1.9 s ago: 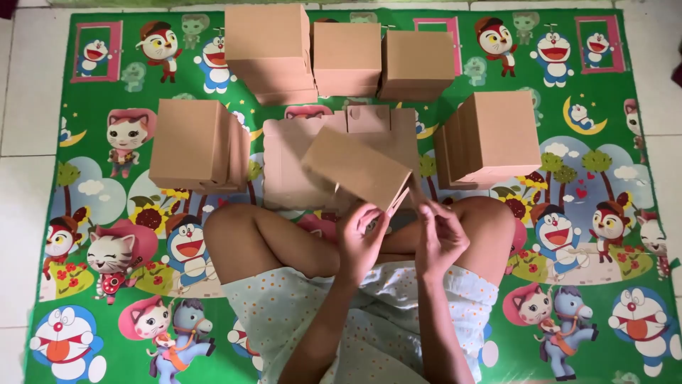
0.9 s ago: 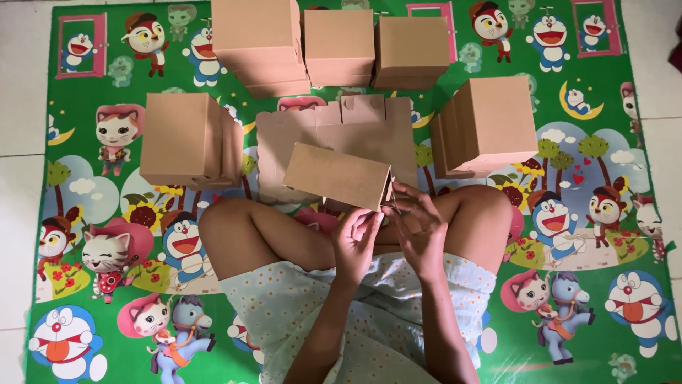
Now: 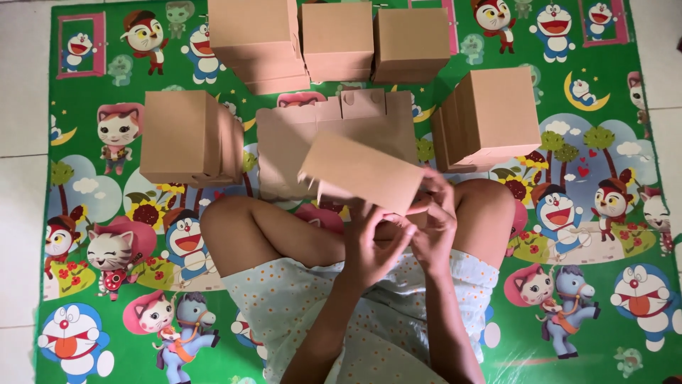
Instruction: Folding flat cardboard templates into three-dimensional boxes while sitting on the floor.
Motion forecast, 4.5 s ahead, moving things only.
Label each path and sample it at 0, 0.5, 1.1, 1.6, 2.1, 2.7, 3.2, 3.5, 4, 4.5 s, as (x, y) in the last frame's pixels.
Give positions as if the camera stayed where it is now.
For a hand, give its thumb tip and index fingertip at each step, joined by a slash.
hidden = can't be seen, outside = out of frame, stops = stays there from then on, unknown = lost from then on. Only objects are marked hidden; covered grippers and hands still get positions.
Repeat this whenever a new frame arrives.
brown cardboard box template with hinged lid: (362, 174) (406, 145) (351, 155) (355, 156) (337, 158) (332, 154) stops
left hand: (416, 226)/(399, 213) (358, 195)/(382, 191) (358, 235)/(362, 228) (369, 228)/(360, 237) (348, 223)/(342, 227) (361, 215)/(357, 209) (364, 210)/(356, 203) (364, 211)/(357, 200) (363, 215)/(361, 203) (365, 215)/(361, 204)
right hand: (386, 214)/(400, 209) (396, 211)/(405, 209) (377, 204)/(383, 209) (370, 204)/(379, 204) (381, 191)/(381, 190) (367, 212)/(369, 209) (365, 208)/(371, 214) (361, 208)/(369, 215) (366, 209)/(374, 215) (365, 213)/(373, 216)

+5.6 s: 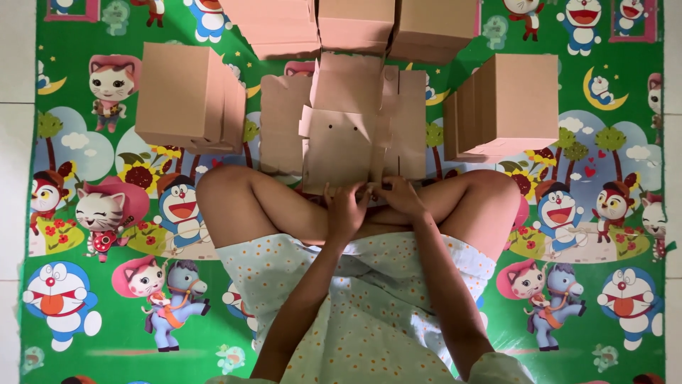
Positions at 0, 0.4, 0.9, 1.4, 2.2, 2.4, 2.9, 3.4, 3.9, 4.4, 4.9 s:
left hand: (371, 191)/(363, 188) (371, 191)/(365, 194) (363, 190)/(363, 191) (367, 191)/(364, 192) (363, 192)/(363, 185) (362, 191)/(363, 184) (358, 185)/(362, 185) (366, 190)/(365, 191) (365, 187)/(358, 202) (392, 136)/(368, 133) (377, 137)/(376, 140)
right hand: (371, 186)/(381, 196) (369, 187)/(380, 195) (366, 187)/(374, 188) (361, 188)/(376, 180) (371, 193)/(372, 190) (367, 195)/(369, 191) (365, 194)/(369, 192) (363, 186)/(372, 185) (366, 172)/(372, 169) (380, 167)/(382, 164) (380, 163)/(379, 163)

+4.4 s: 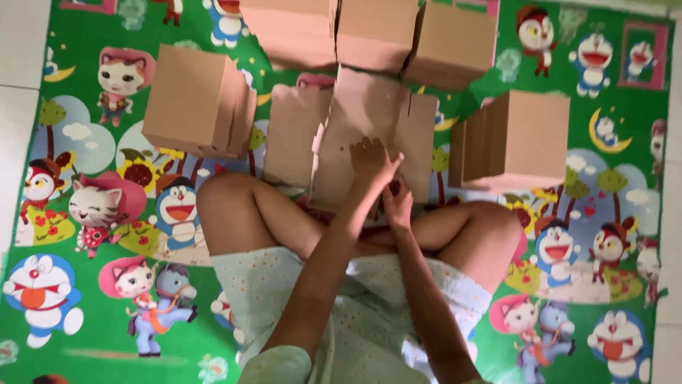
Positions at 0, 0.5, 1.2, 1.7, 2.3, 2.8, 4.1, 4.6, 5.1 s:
brown cardboard box template with hinged lid: (358, 144) (359, 141) (354, 143) (350, 146) (343, 143) (351, 130) (370, 135) (369, 133) (366, 140)
left hand: (401, 155)/(377, 148) (385, 153)/(383, 156) (372, 185)/(374, 170) (376, 176)/(371, 176) (386, 185)/(380, 168) (385, 186)/(383, 169) (327, 149)/(348, 124) (331, 149)/(332, 149) (331, 161)/(331, 158)
right hand: (385, 184)/(388, 181) (386, 179)/(385, 180) (385, 171)/(387, 177) (383, 172)/(383, 176) (389, 181)/(389, 184) (378, 187)/(390, 183) (410, 121)/(418, 116) (400, 143)/(405, 149) (391, 183)/(399, 188)

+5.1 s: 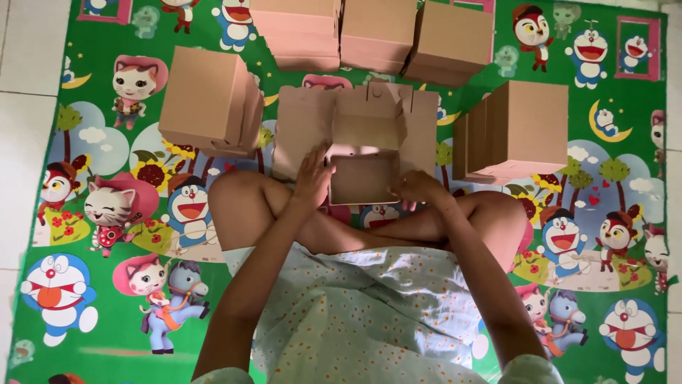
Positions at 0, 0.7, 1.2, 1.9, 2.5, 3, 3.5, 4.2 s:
brown cardboard box template with hinged lid: (365, 153) (366, 137) (359, 149) (341, 148) (338, 150) (341, 146) (346, 142) (336, 147)
left hand: (333, 174)/(332, 171) (326, 168)/(338, 160) (329, 177)/(332, 175) (346, 186)/(340, 193) (350, 185)/(344, 182) (347, 178)/(341, 176) (354, 175)/(353, 171) (355, 187)/(353, 171)
right hand: (392, 193)/(399, 198) (422, 154)/(424, 153) (361, 193)/(352, 194) (372, 186)/(372, 192) (369, 185)/(369, 192) (364, 181)/(368, 182) (356, 178)/(360, 182) (352, 188)/(358, 187)

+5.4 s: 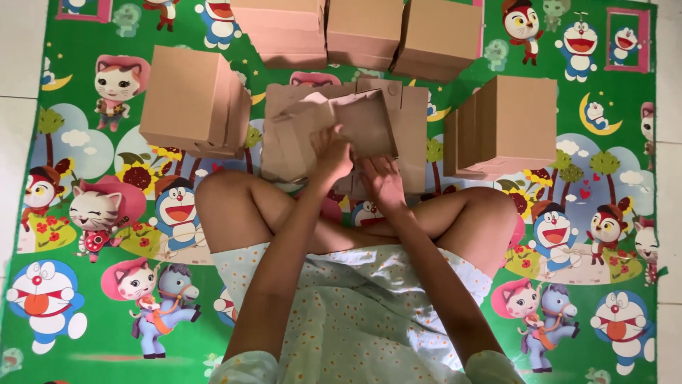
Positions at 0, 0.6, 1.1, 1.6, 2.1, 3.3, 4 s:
brown cardboard box template with hinged lid: (341, 131) (346, 134) (350, 127) (349, 137) (351, 137) (349, 175) (345, 175)
left hand: (348, 157)/(352, 154) (346, 156)/(351, 148) (338, 207)/(347, 202) (321, 196)/(302, 182) (328, 173)/(327, 172) (372, 148)/(372, 143) (379, 178)/(377, 172)
right hand: (361, 173)/(358, 159) (363, 172)/(360, 165) (349, 169)/(351, 174) (326, 174)/(339, 184) (384, 162)/(389, 163) (393, 154)/(394, 151) (384, 171)/(386, 166)

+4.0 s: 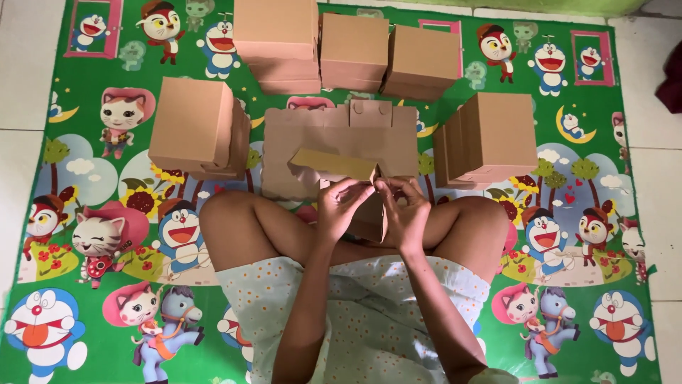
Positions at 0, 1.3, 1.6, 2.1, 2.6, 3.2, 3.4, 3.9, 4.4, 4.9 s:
brown cardboard box template with hinged lid: (341, 190) (335, 194) (341, 197) (349, 175) (369, 163) (366, 172) (370, 169) (373, 162) stops
left hand: (374, 191)/(372, 186) (377, 204)/(366, 189) (378, 212)/(381, 196) (318, 187)/(319, 168) (343, 188)/(330, 180) (337, 202)/(313, 188) (349, 206)/(346, 183) (368, 219)/(368, 207) (362, 218)/(363, 212) (367, 213)/(370, 209)
right hand: (378, 184)/(379, 179) (368, 210)/(384, 185) (389, 190)/(389, 162) (390, 139)/(389, 131) (343, 162)/(341, 141) (370, 219)/(364, 222) (369, 224)/(365, 223) (373, 215)/(372, 214) (371, 219)/(371, 219) (375, 221)/(375, 220)

